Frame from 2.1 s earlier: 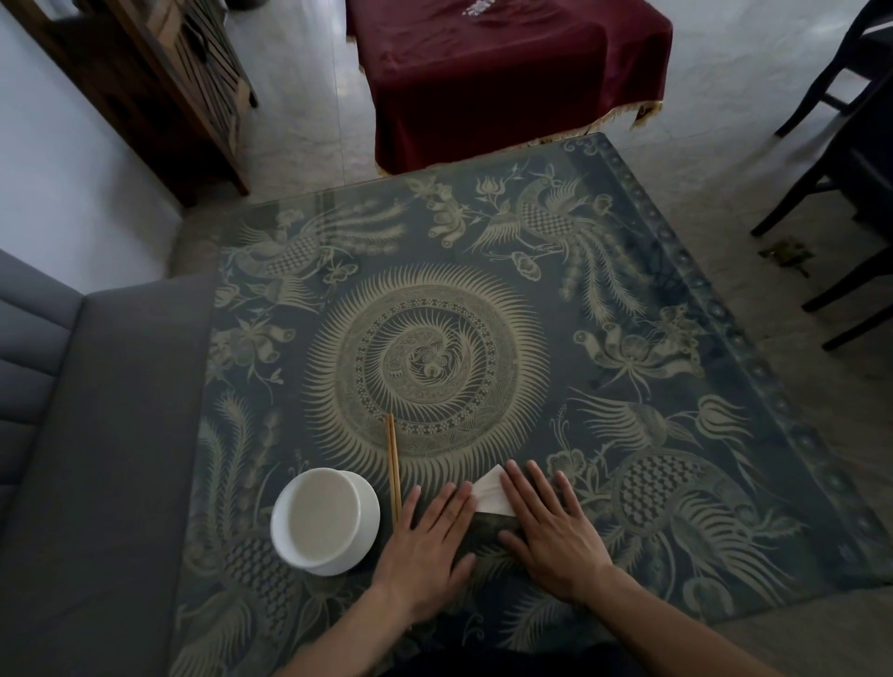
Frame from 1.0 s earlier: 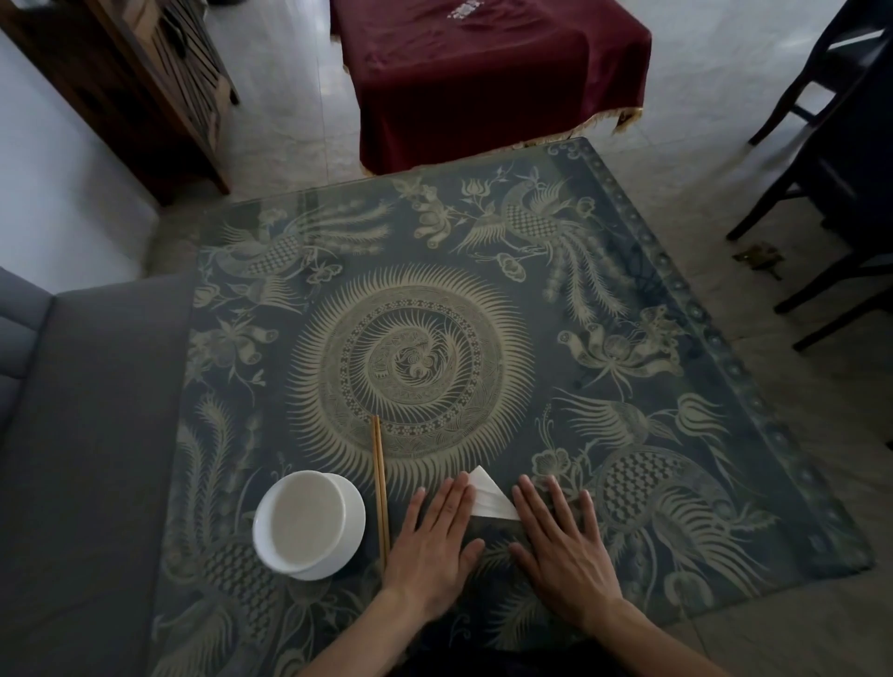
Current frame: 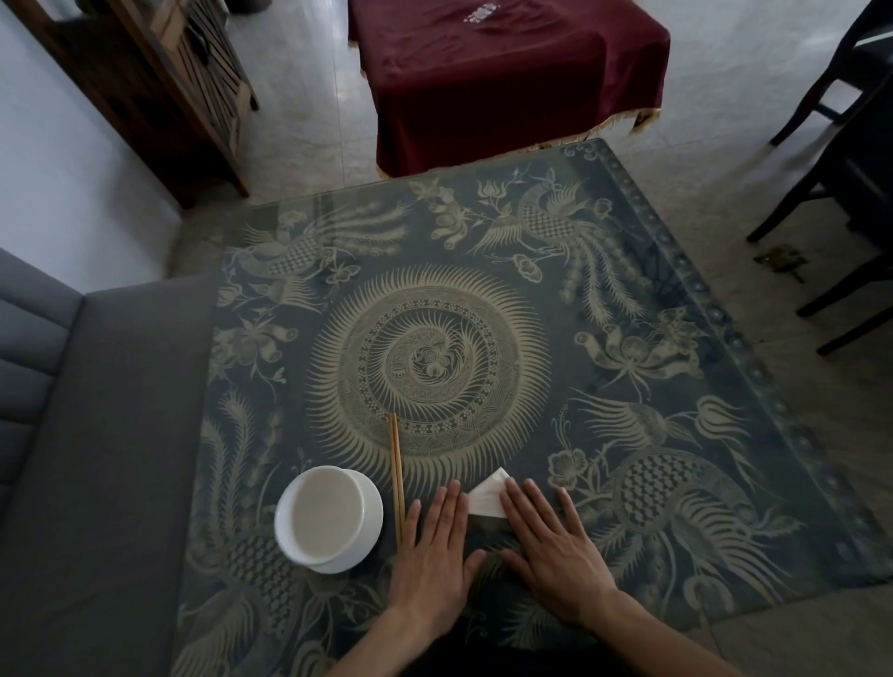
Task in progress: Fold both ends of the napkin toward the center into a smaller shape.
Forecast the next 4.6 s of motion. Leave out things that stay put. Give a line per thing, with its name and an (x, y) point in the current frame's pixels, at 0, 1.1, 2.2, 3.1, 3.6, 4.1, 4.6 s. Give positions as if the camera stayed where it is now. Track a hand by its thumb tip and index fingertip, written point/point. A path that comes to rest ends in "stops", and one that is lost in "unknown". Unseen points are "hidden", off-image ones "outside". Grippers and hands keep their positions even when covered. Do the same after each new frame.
white paper napkin: (488, 497) (514, 521) (513, 511) (506, 527) (505, 529) (508, 527) (513, 531)
left hand: (478, 549)/(453, 503) (503, 505)/(497, 483) (501, 486)/(497, 487) (486, 494)/(491, 491) (489, 503)/(489, 495) (499, 521)/(485, 497) (501, 560)/(506, 507)
right hand: (505, 552)/(510, 496) (517, 518)/(536, 503) (524, 504)/(523, 467) (506, 552)/(509, 520) (499, 576)/(503, 524) (531, 606)/(509, 551) (538, 601)/(509, 546)

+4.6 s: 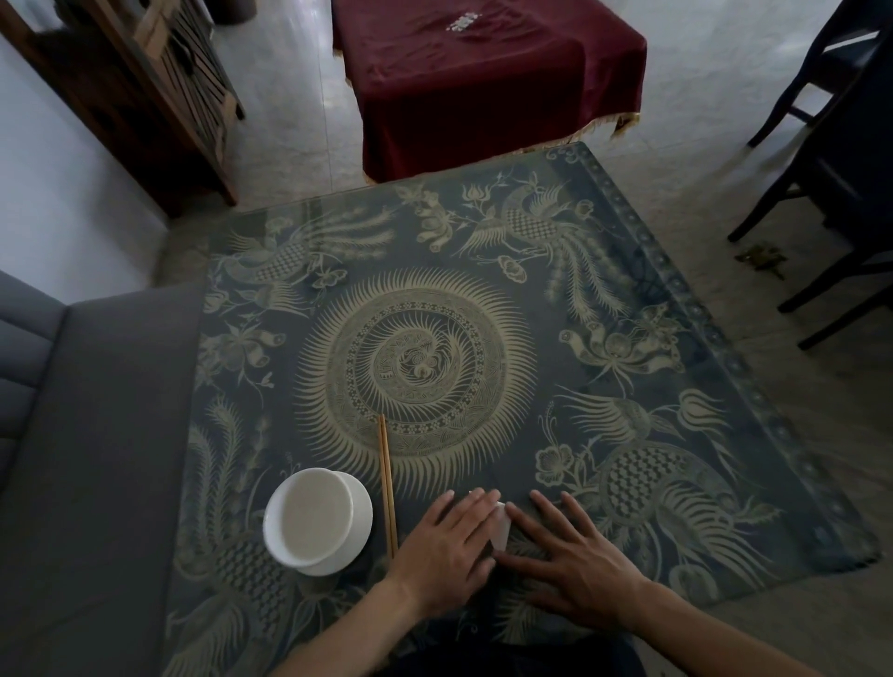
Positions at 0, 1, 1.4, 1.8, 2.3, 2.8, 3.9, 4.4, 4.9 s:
white paper napkin: (500, 525) (493, 520) (493, 520) (493, 520) (493, 520) (493, 520) (495, 518) (498, 520) (494, 506)
left hand: (491, 556)/(494, 503) (472, 537)/(476, 489) (486, 580)/(483, 516) (473, 619)/(490, 560) (502, 579)/(509, 535) (494, 580)/(499, 561) (492, 507)/(484, 477) (509, 500)/(480, 486) (491, 494)/(484, 485)
right hand: (527, 595)/(498, 542) (518, 560)/(508, 514) (537, 558)/(497, 508) (537, 546)/(494, 504) (536, 543)/(493, 493) (539, 545)/(493, 494) (518, 543)/(505, 505) (489, 504)/(504, 491) (506, 499)/(509, 494)

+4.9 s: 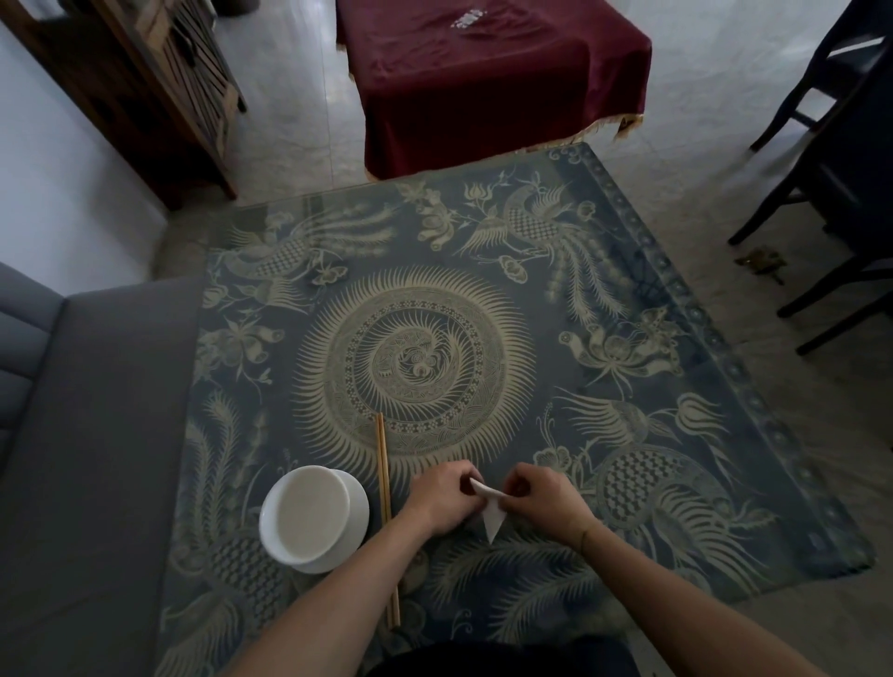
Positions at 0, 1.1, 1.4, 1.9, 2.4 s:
white paper napkin: (491, 507) (412, 492) stops
left hand: (488, 494)/(482, 486) (417, 481)/(410, 481) (411, 480)/(403, 490) (415, 481)/(409, 490) (422, 486)/(423, 478)
right hand: (503, 500)/(506, 495) (438, 489)/(441, 487) (438, 490)/(439, 486) (436, 481)/(443, 487) (434, 480)/(443, 484)

